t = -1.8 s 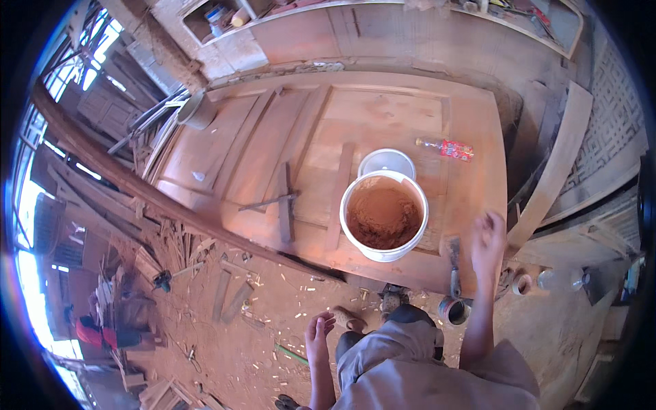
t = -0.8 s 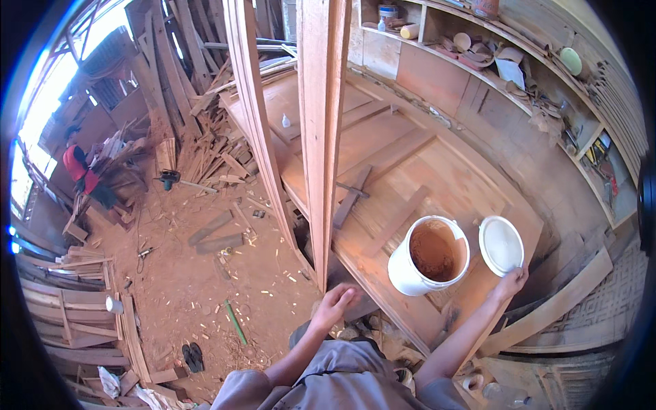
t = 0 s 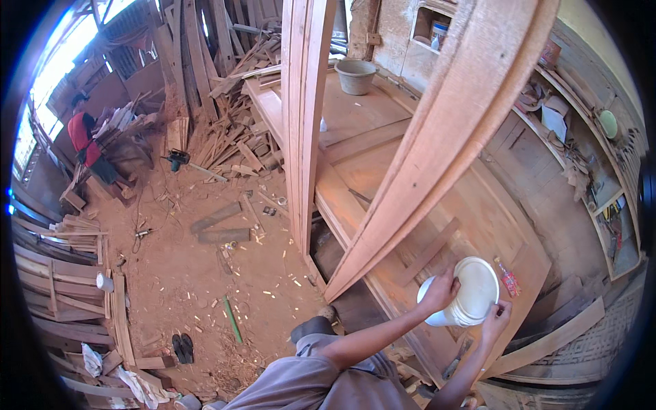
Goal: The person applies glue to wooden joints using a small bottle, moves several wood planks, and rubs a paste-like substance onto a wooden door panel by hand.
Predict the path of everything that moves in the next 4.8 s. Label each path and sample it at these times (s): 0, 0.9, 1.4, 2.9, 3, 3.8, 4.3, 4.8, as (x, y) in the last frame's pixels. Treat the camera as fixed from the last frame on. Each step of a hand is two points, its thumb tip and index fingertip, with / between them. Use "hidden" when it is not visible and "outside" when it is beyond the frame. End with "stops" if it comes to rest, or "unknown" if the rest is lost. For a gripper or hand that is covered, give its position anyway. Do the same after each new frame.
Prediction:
white plastic bucket: (447, 297) (447, 295) (457, 298) stops
wooden stick with metal crosspiece: (360, 197) (360, 197) (360, 197) hidden (412, 269) (244, 391) (178, 405) (147, 409)
left hand: (457, 280)/(457, 262) (462, 298)/(448, 276) (483, 296)/(482, 277) (294, 302)/(295, 299) (296, 304)/(297, 301) (287, 380)/(287, 372) (202, 393)/(208, 391) (171, 401)/(178, 399)
right hand: (496, 305)/(498, 302) (464, 240)/(466, 254) (489, 250)/(490, 259) (427, 242)/(431, 236) (442, 247)/(444, 241) (293, 390)/(301, 384) (217, 404)/(221, 400) (175, 405)/(181, 406)

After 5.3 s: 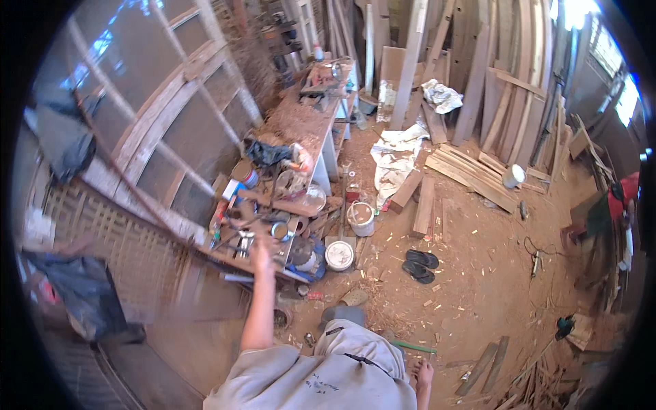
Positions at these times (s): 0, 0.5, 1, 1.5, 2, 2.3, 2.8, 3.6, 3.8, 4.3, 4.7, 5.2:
left hand: (259, 236)/(269, 238) (321, 214)/(320, 206) (358, 294)/(360, 289) (426, 357)/(428, 349) (422, 378)/(420, 373) (466, 388)/(461, 387) (494, 402)/(491, 400) unknown
right hand: (424, 358)/(419, 361) (391, 345)/(390, 351) (363, 372)/(358, 374) outside outside outside outside unknown

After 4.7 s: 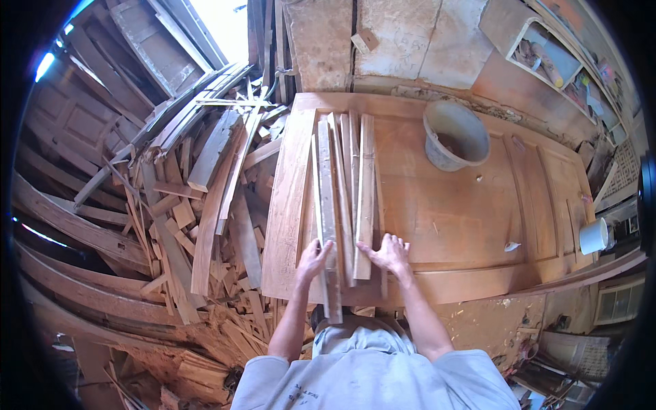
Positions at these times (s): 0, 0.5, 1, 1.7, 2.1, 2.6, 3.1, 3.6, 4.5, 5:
bundle of long wood strips: (343, 205) (353, 207) (366, 220) (363, 218) (368, 218) (373, 235) (395, 265) (410, 314) (525, 375) outside
left hand: (329, 243)/(325, 244) (326, 215)/(333, 224) (358, 232)/(360, 233) (347, 221)/(356, 228) (364, 226)/(360, 232) (372, 244)/(372, 243) (403, 278)/(401, 273) (406, 336)/(407, 328) outside/(503, 396) outside/(527, 408)
right hand: (357, 247)/(388, 238) (367, 243)/(400, 223) (393, 260)/(413, 241) (377, 213)/(404, 215) (373, 225)/(405, 215) (381, 247)/(414, 235) (407, 279)/(433, 264) (421, 349)/(441, 316) outside outside

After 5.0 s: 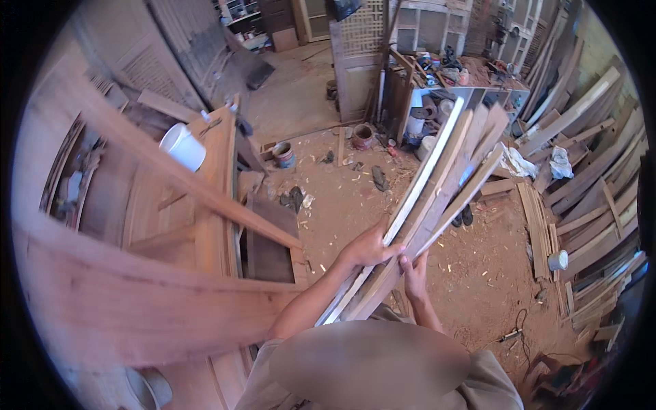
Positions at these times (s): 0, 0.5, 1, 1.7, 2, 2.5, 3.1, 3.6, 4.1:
white plastic bucket: (182, 149) (182, 149) (182, 149) (182, 149) (182, 149) (182, 149) (182, 149) (180, 164) (175, 150)
round white bucket lid: (171, 137) (171, 137) (171, 137) (171, 137) (171, 137) (171, 137) (171, 137) (168, 155) (165, 144)
bundle of long wood strips: (415, 220) (422, 214) (422, 194) (430, 165) stops
left hand: (400, 248)/(394, 220) (417, 201)/(415, 197) (430, 169)/(428, 171) (429, 174)/(423, 175) (383, 201)/(379, 205) (318, 272)/(318, 275) (354, 263)/(355, 263) (307, 202)/(307, 209) (238, 172)/(235, 178)
right hand: (401, 257)/(418, 238) (415, 207)/(421, 213) (431, 173)/(430, 182) (432, 188)/(433, 194) (436, 210)/(439, 216) (354, 189)/(355, 192) (282, 178)/(283, 183) (176, 141)/(185, 152) (164, 129)/(165, 132)

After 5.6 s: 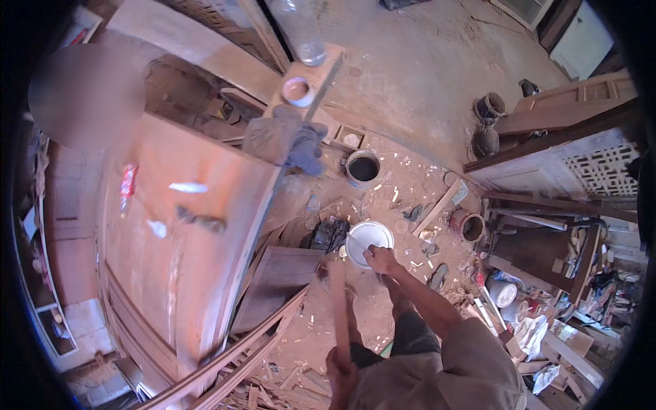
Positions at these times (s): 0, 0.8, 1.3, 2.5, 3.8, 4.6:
white plastic bucket: (369, 246) (374, 221) (365, 223) stops
round white bucket lid: (369, 243) (374, 219) (364, 222) stops
short flat wooden slat: (339, 313) (378, 223) (373, 219) stops
clear plastic water bottle: (299, 31) (299, 31) (299, 31) (299, 31) (299, 31) (315, 27)
left hand: (348, 364)/(332, 351) (372, 254)/(364, 240) (341, 311)/(330, 303) (283, 373)/(289, 368) (181, 395)/(184, 398) (181, 397)/(183, 400)
right hand: (366, 255)/(372, 253) (378, 240)/(379, 232) (368, 273)/(365, 267) unknown

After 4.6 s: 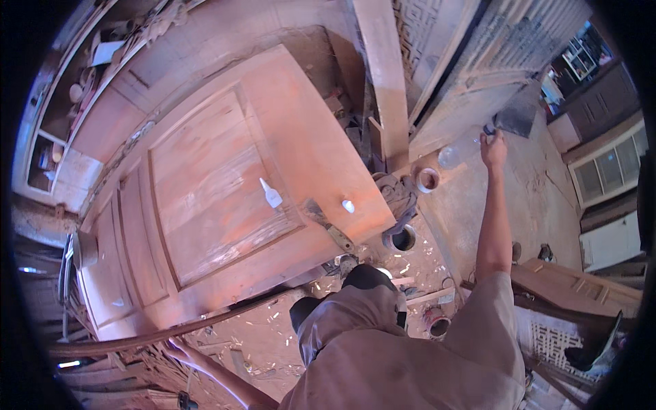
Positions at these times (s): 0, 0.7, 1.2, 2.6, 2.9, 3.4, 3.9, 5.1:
small white glue bottle: (347, 205) (396, 198) (415, 173) (412, 183) (412, 183) (412, 183) (412, 183) hidden
small white glue bottle: (271, 194) (271, 194) (270, 195) (434, 186) (429, 174) (430, 174) (430, 174) hidden
metal putty knife: (329, 227) (329, 227) (329, 227) (329, 227) (329, 227) (359, 198) hidden hidden
left hand: (169, 340)/(161, 339) (249, 262)/(236, 256) (274, 207)/(265, 203) (365, 255)/(366, 242) (254, 306)/(256, 296) (202, 353)/(201, 346) (201, 351)/(203, 346) (192, 387)/(196, 383)
right hand: (484, 133)/(496, 130) (387, 199)/(393, 197) (409, 174)/(415, 171) (430, 185)/(432, 184) (434, 171)/(438, 172) (376, 227)/(381, 207) (414, 191)/(424, 190) (249, 309)/(254, 306)

